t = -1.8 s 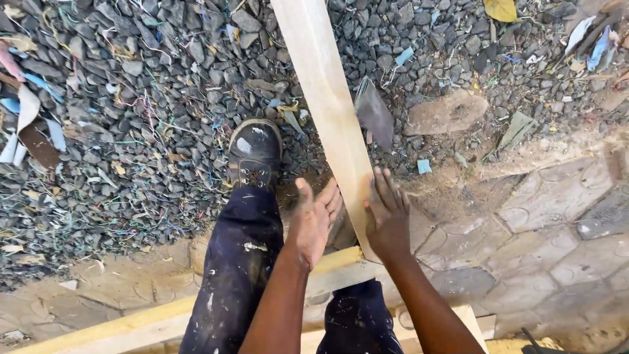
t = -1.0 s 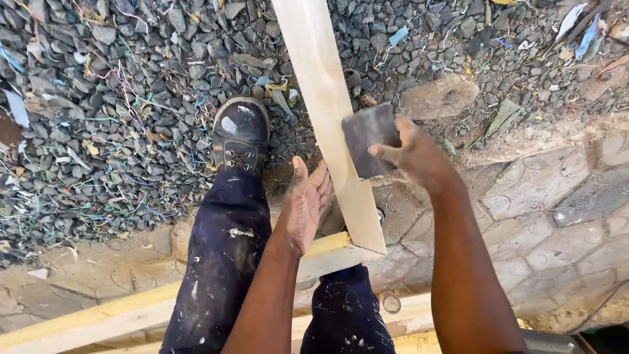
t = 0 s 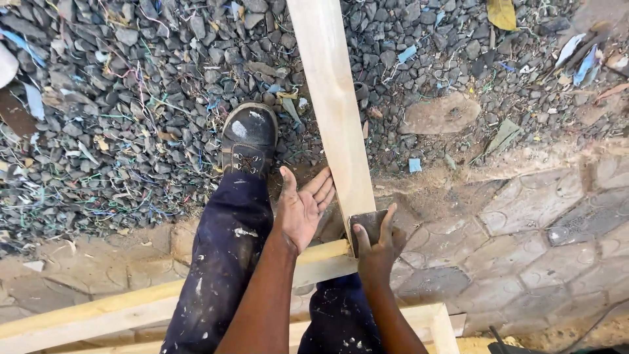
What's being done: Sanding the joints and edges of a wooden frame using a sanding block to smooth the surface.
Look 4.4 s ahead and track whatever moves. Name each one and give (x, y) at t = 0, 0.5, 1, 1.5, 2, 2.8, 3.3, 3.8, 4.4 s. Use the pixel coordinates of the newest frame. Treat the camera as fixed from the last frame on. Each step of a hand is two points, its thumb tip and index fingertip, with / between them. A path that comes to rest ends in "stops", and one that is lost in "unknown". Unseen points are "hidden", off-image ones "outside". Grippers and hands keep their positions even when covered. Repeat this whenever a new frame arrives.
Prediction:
dark sanding block: (370, 230) (362, 161) (361, 202) (327, 137) (338, 142) (352, 131) (350, 145) (347, 142) (341, 75)
pale wooden frame: (334, 103) (336, 109) (336, 118) (334, 96) (337, 95) (333, 99) (327, 102) (328, 100) (324, 81)
left hand: (279, 166)/(330, 164) (332, 150)/(324, 144) (300, 150)/(310, 146) (267, 152)/(312, 153) (258, 144)/(314, 149) (267, 150)/(316, 147) (290, 155)/(318, 143) (280, 151)/(320, 140) (281, 150)/(323, 140)
right hand: (356, 227)/(392, 206) (347, 156)/(389, 133) (347, 196)/(385, 169) (311, 139)/(325, 100) (325, 148)/(349, 127) (337, 121)/(380, 101) (336, 134)/(377, 111) (336, 133)/(371, 112) (326, 68)/(374, 44)

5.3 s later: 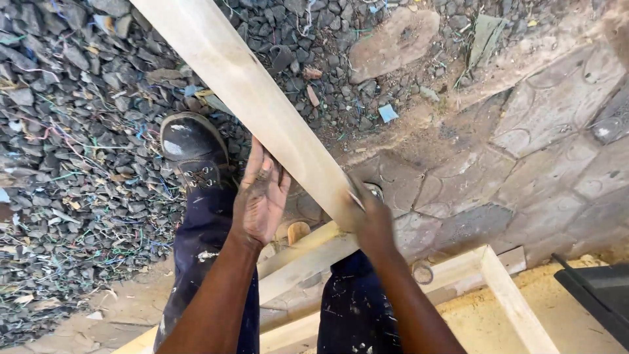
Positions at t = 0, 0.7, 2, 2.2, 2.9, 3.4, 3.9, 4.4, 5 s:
dark sanding block: (356, 195) hidden (284, 124) (220, 28) (273, 97) (274, 118) (275, 143) (270, 148) (260, 79)
pale wooden frame: (251, 96) (232, 81) (215, 47) (196, 24) (191, 70) (194, 71) (225, 74) (232, 72) (222, 61)
left hand: (270, 163)/(258, 135) (299, 156)/(273, 145) (202, 134)/(273, 122) (200, 137)/(272, 129) (119, 97)/(221, 90) (136, 131)/(217, 104) (151, 145)/(229, 115) (168, 145)/(226, 135) (197, 129)/(253, 124)
right hand: (343, 197)/(350, 179) (295, 52)/(267, 65) (260, 132)/(284, 84) (195, 49)/outside (230, 90)/(287, 44) (252, 119)/(288, 63) (259, 157)/(279, 105) (271, 159)/(255, 106) (218, 73)/(272, 25)

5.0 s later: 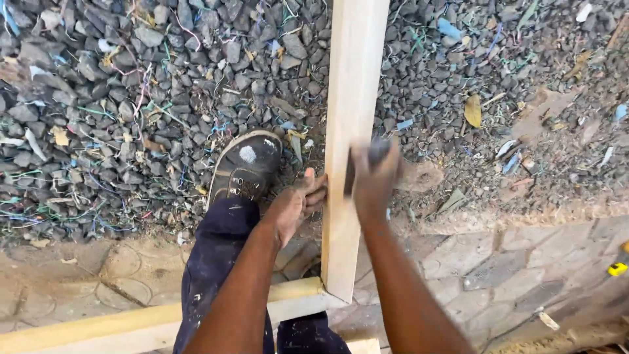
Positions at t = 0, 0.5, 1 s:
dark sanding block: (370, 161) (376, 130) (366, 120)
pale wooden frame: (350, 133) (348, 139) (341, 124)
left hand: (309, 166)/(325, 177) (335, 176)/(331, 173) (312, 157)/(326, 168)
right hand: (353, 143)/(393, 136) (365, 114)/(404, 107) (358, 98)/(403, 87)

